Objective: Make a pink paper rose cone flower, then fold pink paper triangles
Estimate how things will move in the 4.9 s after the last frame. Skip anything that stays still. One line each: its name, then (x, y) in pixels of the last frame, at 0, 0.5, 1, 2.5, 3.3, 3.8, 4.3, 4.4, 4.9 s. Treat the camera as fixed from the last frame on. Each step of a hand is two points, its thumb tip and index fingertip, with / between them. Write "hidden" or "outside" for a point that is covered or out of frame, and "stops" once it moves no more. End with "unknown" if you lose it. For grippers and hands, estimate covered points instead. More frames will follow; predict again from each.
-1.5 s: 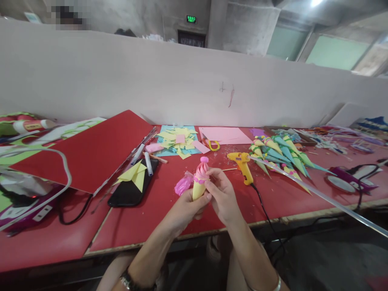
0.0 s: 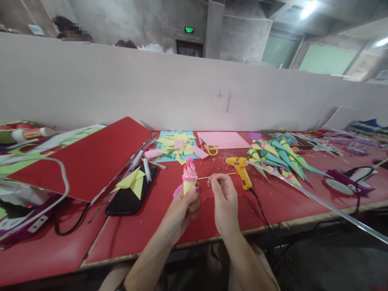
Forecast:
pink paper rose in yellow cone: (189, 177) (189, 179) (187, 180) (195, 183) (195, 184) (196, 185) (195, 183) (194, 184) (191, 181)
left hand: (197, 184)/(200, 189) (193, 181)/(199, 187) (204, 196)/(199, 195) (207, 201)/(201, 202) (209, 201)/(199, 208) (207, 204)/(200, 209) (207, 204)/(198, 208) (206, 204)/(197, 208) (203, 198)/(195, 202)
right hand: (213, 180)/(212, 181) (208, 181)/(207, 177) (210, 181)/(208, 178) (202, 186)/(201, 183) (197, 188)/(189, 190) (198, 190)/(187, 186) (196, 190)/(185, 185) (197, 190)/(185, 184) (202, 185)/(189, 181)

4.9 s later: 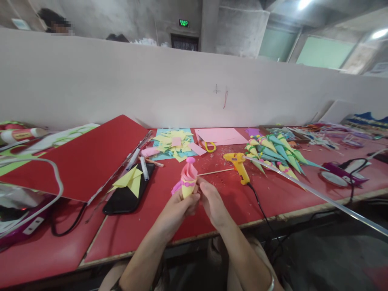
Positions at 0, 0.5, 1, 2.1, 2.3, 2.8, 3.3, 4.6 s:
pink paper rose in yellow cone: (189, 178) (181, 174) (186, 177) (185, 177) (182, 176) (176, 173) (179, 173) (184, 182)
plastic bag of pink clay: (176, 188) (183, 189) (187, 191) (186, 191) (185, 189) (187, 187) (189, 187) (175, 191)
left hand: (200, 194)/(192, 198) (184, 193)/(177, 189) (184, 195)/(182, 187) (181, 196)/(181, 189) (180, 193)/(178, 188) (189, 186)/(189, 184) (192, 183)/(182, 200) (202, 200)/(199, 197)
right hand: (199, 182)/(186, 178) (197, 188)/(188, 178) (192, 192)/(185, 186) (199, 184)/(193, 183) (201, 181)/(196, 180) (202, 178)/(201, 185) (208, 175)/(202, 180) (201, 182)/(197, 181)

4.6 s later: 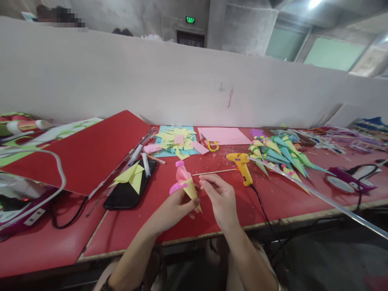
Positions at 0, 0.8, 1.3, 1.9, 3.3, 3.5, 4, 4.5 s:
pink paper rose in yellow cone: (186, 180) (198, 184) (197, 183) (197, 183) (196, 184) (196, 184) (184, 178) (172, 170)
plastic bag of pink clay: (176, 188) (179, 188) (179, 189) (179, 189) (178, 189) (178, 189) (175, 187) (185, 186)
left hand: (203, 199)/(200, 196) (209, 204)/(206, 206) (210, 205)/(207, 206) (211, 206)/(208, 206) (207, 209)/(200, 212) (208, 207)/(203, 212) (194, 198)/(195, 199) (182, 187)/(174, 191)
right hand: (203, 181)/(199, 180) (203, 183)/(199, 181) (202, 183)/(198, 182) (203, 183)/(201, 179) (198, 185)/(192, 178) (202, 185)/(192, 177) (205, 180)/(197, 175) (196, 189)/(189, 183)

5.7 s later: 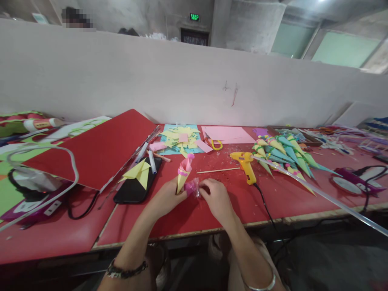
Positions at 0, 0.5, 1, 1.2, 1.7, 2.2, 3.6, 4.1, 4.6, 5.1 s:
pink paper rose in yellow cone: (184, 171) (178, 167) (181, 167) (181, 168) (181, 167) (181, 167) (190, 172) (199, 176) stops
plastic bag of pink clay: (192, 187) (192, 187) (193, 187) (193, 190) (192, 190) (189, 195) hidden (186, 187) stops
left hand: (186, 191)/(180, 194) (188, 182)/(181, 189) (198, 181)/(198, 186) (200, 181)/(199, 184) (201, 181)/(200, 184) (198, 181)/(196, 187) (206, 187)/(205, 195) (214, 192)/(205, 202) stops
right hand: (201, 189)/(196, 189) (210, 176)/(206, 172) (204, 181)/(196, 178) (203, 182)/(194, 177) (204, 181)/(200, 173) (200, 184)/(192, 179) (211, 176)/(209, 171) (205, 181)/(203, 178) (204, 181)/(203, 177) (203, 180)/(200, 165)

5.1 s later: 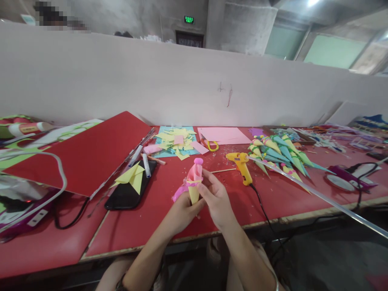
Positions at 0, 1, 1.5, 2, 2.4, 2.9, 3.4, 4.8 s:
pink paper rose in yellow cone: (195, 182) (193, 180) (187, 177) (180, 176) (176, 174) (174, 170) (188, 180) (178, 173)
plastic bag of pink clay: (180, 192) (180, 192) (183, 190) (186, 187) (188, 186) (184, 194) stops
left hand: (209, 198)/(203, 207) (210, 198)/(206, 205) (205, 194)/(201, 198) (202, 194)/(196, 196) (196, 193)/(196, 189) (186, 186)/(186, 187) (187, 199)/(186, 194) (184, 186)/(181, 189)
right hand: (198, 183)/(195, 168) (206, 179)/(202, 167) unknown

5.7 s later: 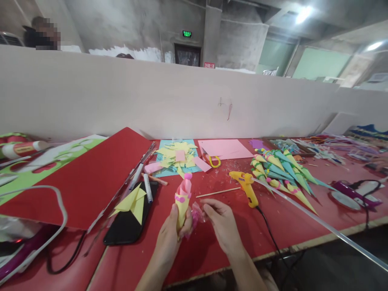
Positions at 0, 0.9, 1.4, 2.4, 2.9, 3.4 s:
pink paper rose in yellow cone: (182, 199) (197, 204) (198, 205) (201, 207) (202, 208) (205, 208)
plastic bag of pink clay: (194, 218) (203, 219) (198, 220) (187, 220) stops
left hand: (179, 203)/(189, 221) (193, 208)/(205, 221) (195, 210)/(205, 232) (199, 212)/(202, 236) (199, 214)/(210, 230) (212, 222)/(211, 218)
right hand: (204, 204)/(201, 202) (213, 200)/(213, 203) (204, 204)/(201, 203) (204, 204)/(203, 192) (210, 205)/(205, 193) (206, 208)/(204, 194)

